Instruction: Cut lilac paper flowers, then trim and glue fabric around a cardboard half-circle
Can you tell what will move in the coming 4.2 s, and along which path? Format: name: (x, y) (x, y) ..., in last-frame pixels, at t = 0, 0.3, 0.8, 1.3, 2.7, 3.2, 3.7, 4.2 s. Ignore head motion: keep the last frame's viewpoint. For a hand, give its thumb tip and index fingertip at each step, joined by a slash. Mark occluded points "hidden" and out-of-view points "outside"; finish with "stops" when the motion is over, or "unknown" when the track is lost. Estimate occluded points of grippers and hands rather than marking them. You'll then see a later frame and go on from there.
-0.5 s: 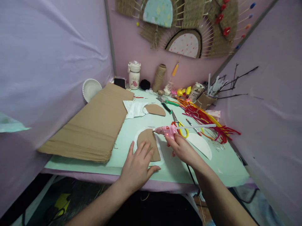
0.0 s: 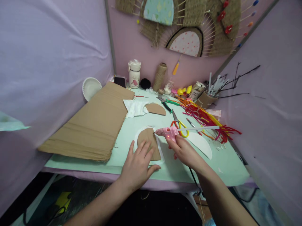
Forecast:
pink hot glue gun: (169, 132) (170, 134) (172, 139) (175, 144) (182, 159) (184, 162) (220, 164) (227, 155)
left hand: (160, 165)/(156, 148) (160, 165)/(155, 148) (160, 165)/(155, 146) (160, 165)/(154, 146) (161, 165)/(154, 147) (160, 166)/(154, 147) (159, 164)/(155, 147) (148, 141)/(142, 129)
right hand: (166, 138)/(167, 142) (167, 140)/(169, 146) (170, 145)/(167, 146) (172, 150)/(166, 143) (179, 169)/(172, 163) (179, 173)/(170, 162) (209, 171)/(197, 154) (227, 159)/(230, 158)

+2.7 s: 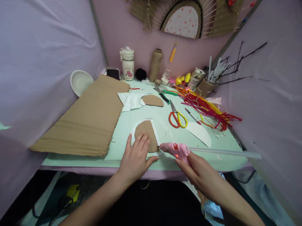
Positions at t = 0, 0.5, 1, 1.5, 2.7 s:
pink hot glue gun: (178, 151) (179, 154) (217, 153) (225, 142) (240, 144)
cardboard half-circle with fabric backing: (146, 135) (146, 135) (146, 135) (146, 135) (168, 150)
left hand: (159, 157)/(152, 139) (158, 157)/(151, 139) (157, 156)/(152, 140) (145, 134)/(138, 122) (162, 142)/(161, 133)
right hand: (176, 159)/(169, 154) (176, 163)/(167, 154) (206, 160)/(194, 143) (225, 146)/(228, 145) unknown

